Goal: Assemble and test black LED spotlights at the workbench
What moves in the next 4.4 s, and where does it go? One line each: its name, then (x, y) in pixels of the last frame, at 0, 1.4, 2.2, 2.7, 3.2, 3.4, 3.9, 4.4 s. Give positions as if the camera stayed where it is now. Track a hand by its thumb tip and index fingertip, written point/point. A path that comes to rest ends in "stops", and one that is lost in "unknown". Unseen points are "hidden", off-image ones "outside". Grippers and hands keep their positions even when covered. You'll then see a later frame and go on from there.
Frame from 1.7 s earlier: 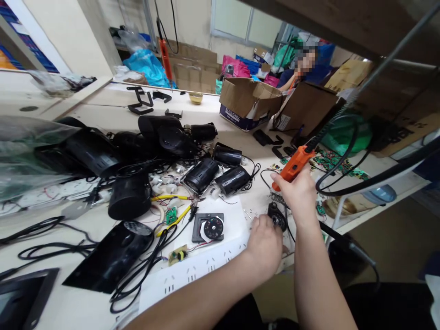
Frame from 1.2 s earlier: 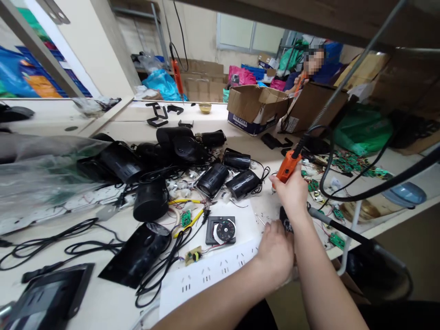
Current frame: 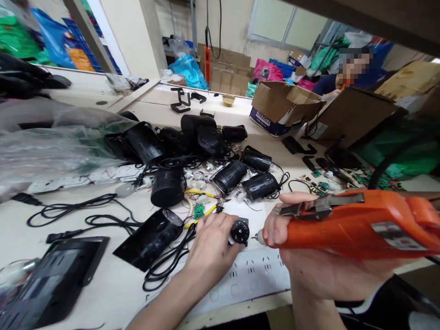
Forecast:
orange electric screwdriver: (351, 225) (290, 221) (308, 201) (303, 206) (297, 210) (302, 214) stops
yellow-handled cutting pliers: (206, 201) (206, 201) (206, 201) (206, 201) (206, 201) (206, 201) (202, 200) (187, 189)
small driver board with black power cord: hidden (239, 255) (243, 271) stops
left hand: (238, 241)/(241, 225) (234, 240)/(235, 239) (226, 235)/(242, 211) (230, 245)/(242, 209) (204, 213)/(208, 217) (209, 211)/(215, 209) (206, 211)/(212, 208) (191, 188)/(179, 199)
right hand: (422, 241)/(306, 201) (348, 247)/(278, 198) (345, 206)/(267, 185) unknown

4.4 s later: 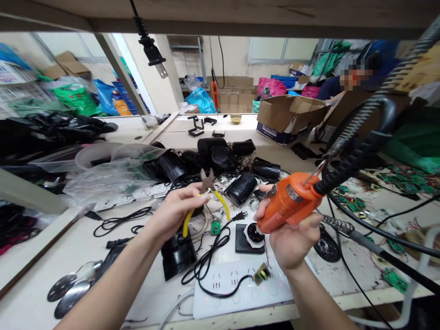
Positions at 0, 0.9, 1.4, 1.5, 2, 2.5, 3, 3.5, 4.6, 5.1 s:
orange electric screwdriver: (289, 204) (293, 204) (294, 203) (293, 203) (295, 204) (297, 204) (293, 202) (291, 193) stops
yellow-handled cutting pliers: (206, 198) (214, 243) (228, 244) (230, 245) (237, 245) stops
left hand: (209, 197)/(201, 206) (207, 263)/(207, 268) (219, 266)/(220, 270) (220, 267)/(221, 271) (225, 265)/(234, 234) (228, 255)/(238, 227) (225, 250)/(237, 228) (224, 247)/(236, 228) (223, 245)/(237, 227) (222, 250)/(237, 227)
right hand: (316, 212)/(269, 192) (328, 212)/(272, 189) (330, 212)/(271, 190) (330, 212)/(271, 190) (329, 209)/(268, 191) (329, 210)/(270, 192) (317, 209)/(266, 191) (320, 195)/(264, 186) stops

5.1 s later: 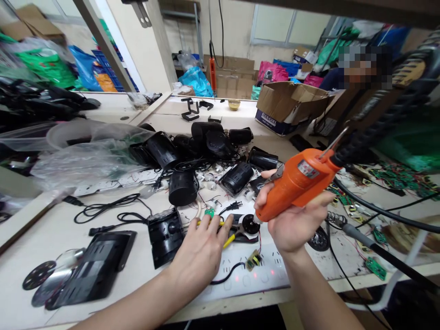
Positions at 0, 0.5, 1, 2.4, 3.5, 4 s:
orange electric screwdriver: (296, 185) (293, 187) (292, 189) (333, 193) (339, 211) (330, 211)
yellow-handled cutting pliers: (228, 233) (214, 215) (204, 197) (211, 203) stops
small black perforated disc: (250, 224) (250, 224) (250, 224) (248, 221) (266, 212) (269, 214)
left hand: (215, 240)/(230, 217) (215, 220)/(210, 201) (224, 213)/(220, 197) (255, 233)/(251, 214) (268, 222)/(265, 210) (273, 254)/(256, 234)
right hand: (333, 189)/(266, 176) (327, 191)/(263, 177) (328, 199)/(265, 179) (393, 202)/(293, 176) (373, 219)/(312, 197) (364, 222)/(305, 198)

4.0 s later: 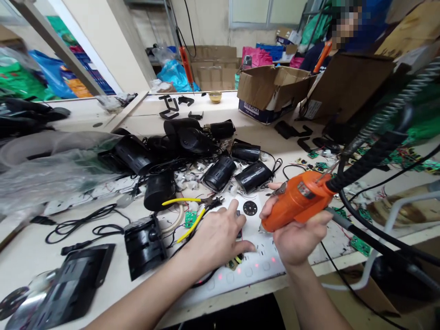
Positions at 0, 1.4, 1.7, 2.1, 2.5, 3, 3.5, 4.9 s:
orange electric screwdriver: (297, 202) (287, 197) (284, 197) (282, 198) (282, 202) (288, 203) (286, 202) (284, 187)
white LED module: hidden (231, 225) (226, 224) (216, 225) (225, 229) (227, 227) (228, 223) (226, 223)
small driver board with black power cord: (236, 261) (215, 261) (218, 265) (217, 285) (218, 287) (220, 283) (223, 279) (221, 283)
left hand: (255, 249)/(238, 230) (228, 235)/(234, 217) (231, 232)/(232, 205) (228, 216)/(213, 215) (232, 202)/(220, 217) (213, 229)/(240, 226) (223, 233)/(225, 220) (213, 234)/(218, 232)
right hand: (328, 210)/(274, 190) (319, 202)/(264, 189) (315, 202)/(262, 188) (312, 204)/(260, 187) (314, 210)/(259, 192) (321, 212)/(265, 192) (319, 211)/(263, 192) (301, 191)/(271, 187)

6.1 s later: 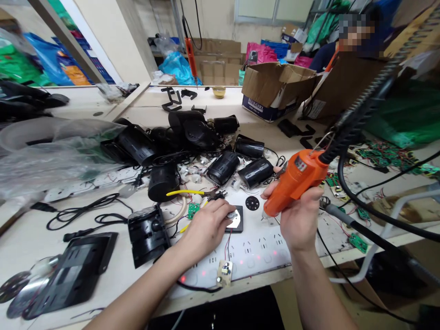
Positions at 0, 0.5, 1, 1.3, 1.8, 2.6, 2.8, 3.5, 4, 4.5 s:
orange electric screwdriver: (294, 182) (262, 186) (258, 187) (249, 184) (245, 182) (240, 182) (236, 182) (218, 185) (219, 176) (210, 178)
white LED module: (233, 218) (230, 218) (230, 218) (229, 218) (229, 217) (224, 219) stops
left hand: (228, 218)/(236, 213) (230, 223)/(234, 213) (231, 223)/(233, 218) (232, 222)/(232, 217) (233, 219)/(234, 216) (227, 221)/(225, 207) (226, 220)/(225, 206) unknown
right hand: (322, 187)/(275, 192) (294, 188)/(241, 174) (293, 187)/(237, 179) (275, 181)/(235, 176) (271, 186)/(230, 195) (268, 185)/(215, 176) (263, 184)/(213, 176) (232, 188)/(197, 186) (242, 170)/(197, 174) (238, 169)/(195, 200)

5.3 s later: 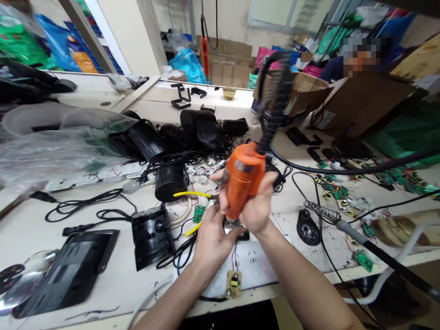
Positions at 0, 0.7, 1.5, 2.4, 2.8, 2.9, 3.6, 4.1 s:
orange electric screwdriver: (243, 180) (282, 188) (264, 185) (278, 185) (311, 188) (304, 191) (301, 194) (311, 178)
white LED module: (232, 225) (235, 223) (234, 223) (240, 222) (217, 219) (216, 220) (219, 223) (218, 225)
small driver board with black power cord: (234, 284) (234, 284) (234, 284) (234, 284) (227, 267) (223, 274) (220, 279) (220, 283)
left hand: (236, 223)/(233, 208) (237, 225)/(231, 211) (236, 226)/(232, 212) (241, 221)/(239, 216) (214, 218)/(216, 204) (213, 222)/(216, 202) (216, 225)/(218, 203) (214, 225)/(218, 208)
right hand: (285, 170)/(213, 180) (326, 186)/(249, 183) (305, 190)/(236, 191) (312, 190)/(244, 184) (361, 196)/(271, 177) (355, 198)/(270, 179) (351, 204)/(273, 182) (349, 182)/(294, 168)

